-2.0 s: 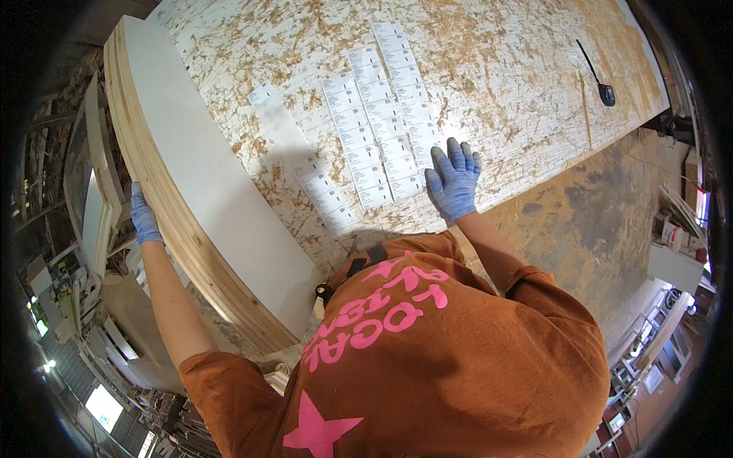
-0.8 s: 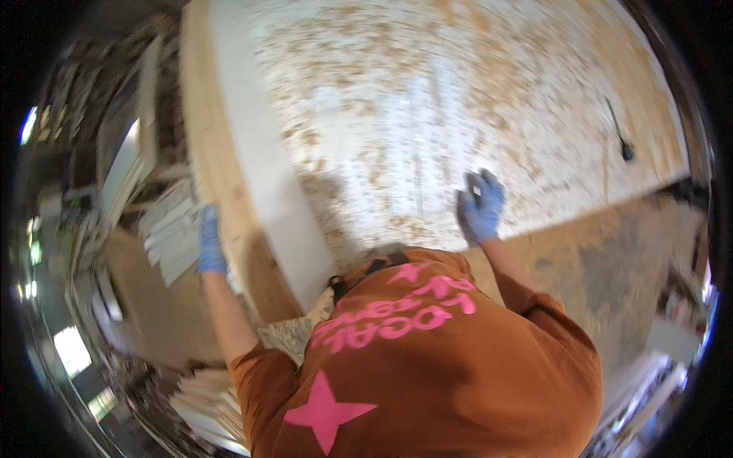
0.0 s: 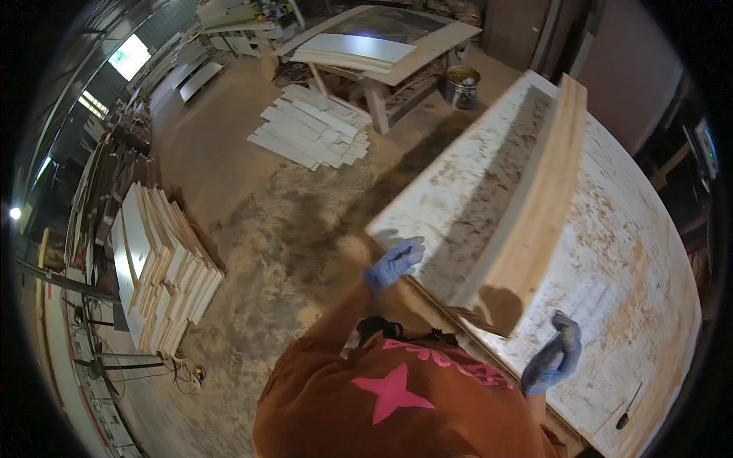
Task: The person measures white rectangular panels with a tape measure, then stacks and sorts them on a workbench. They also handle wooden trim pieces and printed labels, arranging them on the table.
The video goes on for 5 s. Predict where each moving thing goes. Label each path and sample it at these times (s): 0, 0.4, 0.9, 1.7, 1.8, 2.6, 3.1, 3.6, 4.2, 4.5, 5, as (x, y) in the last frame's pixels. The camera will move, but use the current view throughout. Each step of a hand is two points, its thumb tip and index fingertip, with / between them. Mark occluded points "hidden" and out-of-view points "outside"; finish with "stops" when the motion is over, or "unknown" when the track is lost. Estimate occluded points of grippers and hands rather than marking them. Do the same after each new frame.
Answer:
stack of white panels with drilled holes: (353, 52) (353, 52) (353, 52) (353, 52) (353, 52) (348, 62) (348, 56) (364, 54) (372, 54) (375, 57) (377, 57)
left hand: (415, 252)/(420, 237) (313, 271)/(319, 262) (297, 215)/(303, 211) (319, 99)/(318, 102) (322, 91)/(320, 96) (347, 72)/(330, 82) (344, 68)/(331, 72) (352, 71)/(351, 62) stops
right hand: (555, 356)/(560, 327) (334, 248)/(333, 239) (328, 197)/(331, 192) (365, 107)/(374, 107) (368, 100)/(378, 100) (397, 67)/(405, 71) (384, 81)/(393, 85) (318, 94)/(317, 96) (421, 84)/(437, 84) (422, 84)/(437, 91) (424, 75)/(440, 83)

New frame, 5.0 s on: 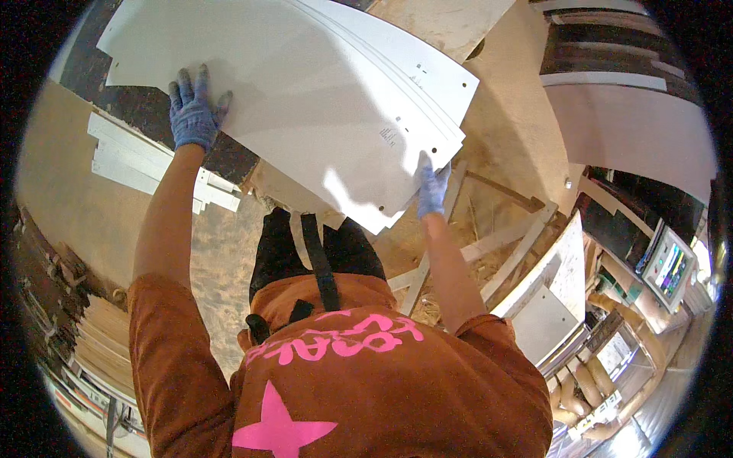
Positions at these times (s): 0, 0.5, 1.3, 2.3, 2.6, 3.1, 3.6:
stack of white panels with drilled holes: (292, 92) (300, 105) (299, 109) (290, 111) (266, 98) (255, 84) (234, 79)
left hand: (227, 93)/(205, 64) (255, 119)/(203, 120) (298, 165)/(304, 167) (265, 153)/(261, 159) (287, 167)/(284, 171) (317, 164)/(296, 159) (327, 128)/(247, 96)
right hand: (418, 156)/(440, 152) (441, 86)/(468, 69) (429, 130)/(433, 125) (415, 153)/(428, 138) (438, 155)/(436, 142) (452, 154)/(433, 135) (458, 176)/(477, 150)

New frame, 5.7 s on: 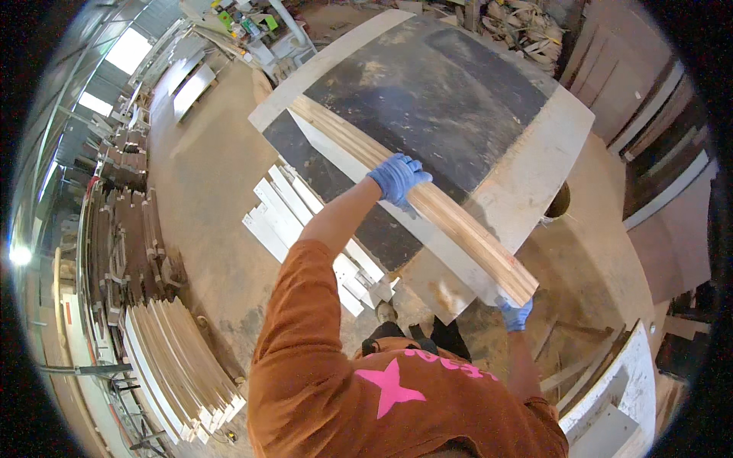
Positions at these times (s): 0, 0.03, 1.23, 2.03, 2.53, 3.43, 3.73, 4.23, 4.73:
stack of white panels with drilled holes: (421, 200) (421, 204) (426, 261) (446, 311) stops
left hand: (410, 217)/(427, 176) (409, 218)/(426, 178) (379, 284)/(403, 265) (399, 417)/(419, 424) outside outside outside unknown
right hand: (498, 296)/(519, 279) (495, 299)/(518, 282) (494, 338)/(495, 339) (363, 449)/(366, 444) outside outside outside outside outside

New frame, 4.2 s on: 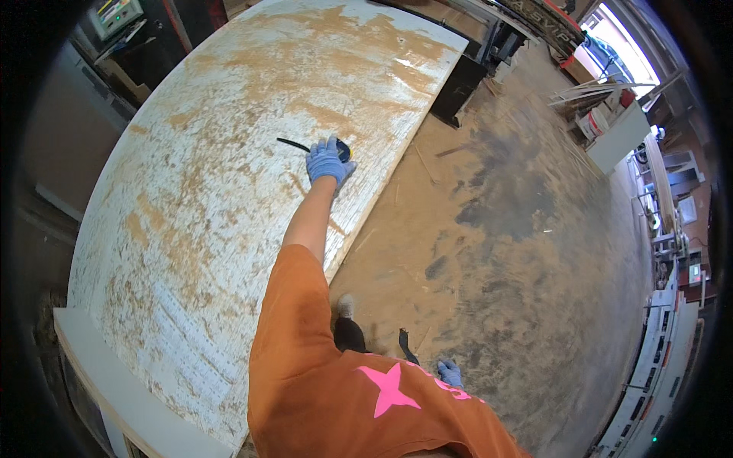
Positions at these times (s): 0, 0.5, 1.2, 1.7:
black and yellow tape measure: (340, 151) (397, 285) outside outside
left hand: (353, 164)/(332, 137) (413, 290)/(390, 256) outside outside
right hand: (436, 362)/(437, 360) (431, 281)/(417, 271) outside outside

